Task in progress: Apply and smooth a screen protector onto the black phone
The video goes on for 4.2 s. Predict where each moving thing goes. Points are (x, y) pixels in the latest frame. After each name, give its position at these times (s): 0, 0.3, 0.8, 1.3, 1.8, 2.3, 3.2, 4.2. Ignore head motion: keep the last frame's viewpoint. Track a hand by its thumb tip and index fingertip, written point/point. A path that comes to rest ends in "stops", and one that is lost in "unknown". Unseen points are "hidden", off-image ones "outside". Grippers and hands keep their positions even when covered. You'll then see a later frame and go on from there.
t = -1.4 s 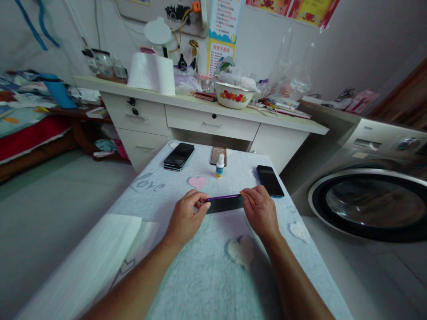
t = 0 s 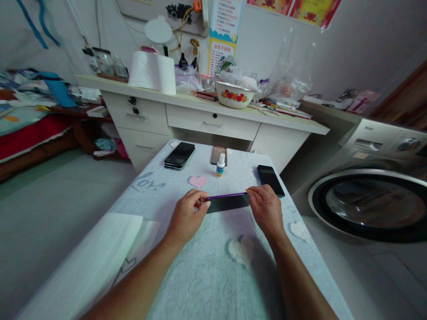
right hand: (251, 192)/(246, 191) (250, 192)/(246, 192) (244, 195)/(240, 194) (247, 193)/(242, 194) (246, 194)/(241, 194) (244, 196)/(238, 195) (238, 198)/(232, 197) (246, 194)/(242, 194)

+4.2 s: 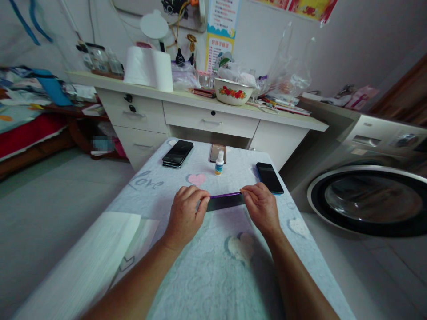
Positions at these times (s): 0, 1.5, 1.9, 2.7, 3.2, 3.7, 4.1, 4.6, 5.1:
right hand: (245, 191)/(241, 192) (245, 192)/(240, 190) (249, 191)/(244, 190) (256, 187)/(252, 188) (255, 190)/(252, 193) (256, 190)/(252, 191) (256, 188)/(251, 187) (248, 193)/(240, 191) (237, 195)/(230, 194)

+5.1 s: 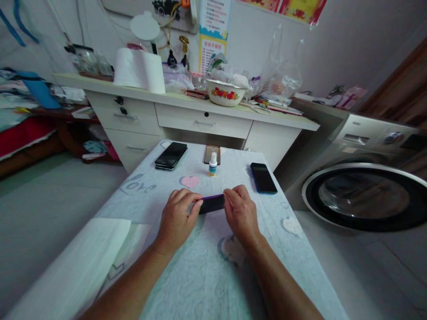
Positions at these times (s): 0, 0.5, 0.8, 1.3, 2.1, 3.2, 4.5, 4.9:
right hand: (228, 197)/(222, 196) (232, 196)/(225, 194) (243, 191)/(238, 189) (248, 189)/(245, 189) (248, 201)/(244, 207) (249, 200)/(243, 203) stops

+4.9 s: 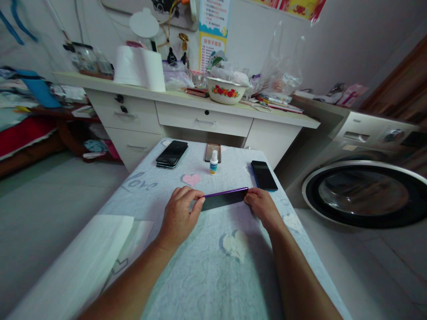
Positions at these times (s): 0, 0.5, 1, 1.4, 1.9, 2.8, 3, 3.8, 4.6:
right hand: (247, 197)/(243, 198) (248, 187)/(246, 188) (248, 194)/(243, 196) (248, 198)/(243, 203) (248, 191)/(245, 189) (247, 197)/(244, 200) (246, 197)/(244, 202) (247, 193)/(242, 191) (247, 198)/(244, 202)

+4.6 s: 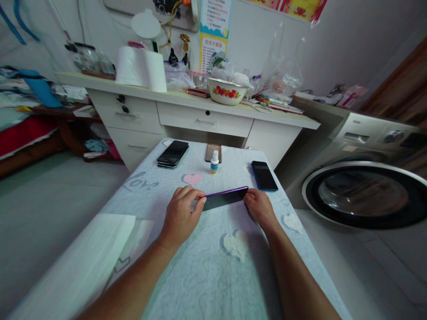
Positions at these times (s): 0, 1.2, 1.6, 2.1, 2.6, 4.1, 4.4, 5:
black phone with purple edges: (223, 198) (224, 196) (223, 197) (225, 196) (230, 192) (221, 196) stops
left hand: (204, 199)/(205, 201) (202, 197)/(204, 198) (202, 197)/(203, 198) (203, 196)/(204, 197) (208, 201)/(209, 202) (215, 203)/(217, 200) (215, 203)/(217, 199) (219, 201)/(223, 197)
right hand: (247, 197)/(244, 201) (249, 189)/(246, 187) (247, 190)/(244, 188) (251, 187)/(249, 185) (259, 183)/(253, 180) (238, 197)/(229, 186) (244, 193)/(237, 184) (239, 198)/(232, 188)

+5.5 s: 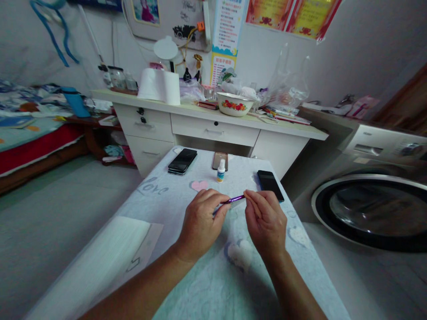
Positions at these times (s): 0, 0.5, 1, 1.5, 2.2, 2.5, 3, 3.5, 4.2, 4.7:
left hand: (228, 204)/(231, 202) (226, 206)/(229, 204) (223, 207)/(227, 204) (222, 206)/(224, 203) (220, 207)/(223, 203) (218, 206)/(221, 202) (220, 208)/(223, 204) (218, 206)/(220, 201) stops
right hand: (251, 201)/(245, 192) (250, 201)/(244, 191) (235, 213)/(226, 199) (245, 204)/(239, 194) (239, 210)/(231, 197) (245, 204)/(239, 193) (233, 212)/(224, 200) (245, 203)/(238, 192) (242, 199)/(239, 194) (245, 202)/(240, 196)

